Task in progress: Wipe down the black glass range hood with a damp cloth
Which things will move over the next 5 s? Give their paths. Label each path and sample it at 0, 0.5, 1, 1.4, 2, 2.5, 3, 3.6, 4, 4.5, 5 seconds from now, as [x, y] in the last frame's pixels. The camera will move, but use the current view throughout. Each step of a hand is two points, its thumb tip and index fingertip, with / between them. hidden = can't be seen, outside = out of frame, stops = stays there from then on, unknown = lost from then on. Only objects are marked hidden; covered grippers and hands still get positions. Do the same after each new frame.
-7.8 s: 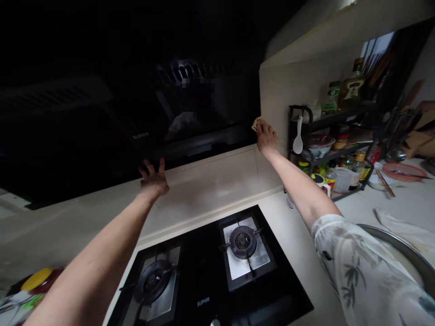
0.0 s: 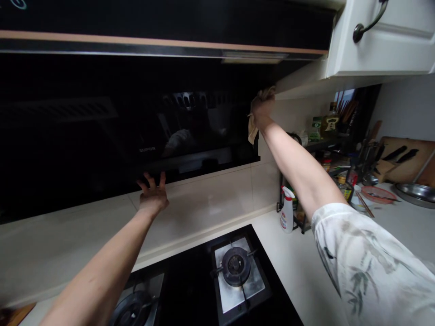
beige cleaning cloth: [260, 108] [280, 97] [313, 79] [306, 80] [282, 88] [266, 94] [318, 78] [335, 72] [326, 79] [322, 74] [340, 70]

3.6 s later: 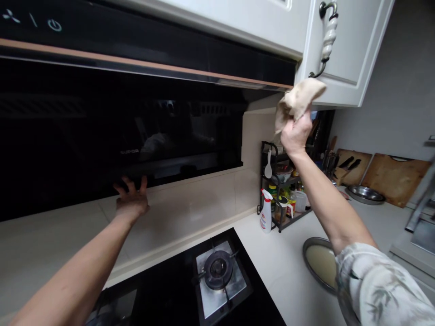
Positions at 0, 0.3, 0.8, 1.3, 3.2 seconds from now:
beige cleaning cloth: [298, 101] [293, 104] [290, 101] [301, 100] [256, 116]
right hand: [287, 112]/[288, 101] [279, 118]/[273, 110] [288, 114]/[285, 104] [292, 112]/[291, 104] [261, 103]/[257, 109]

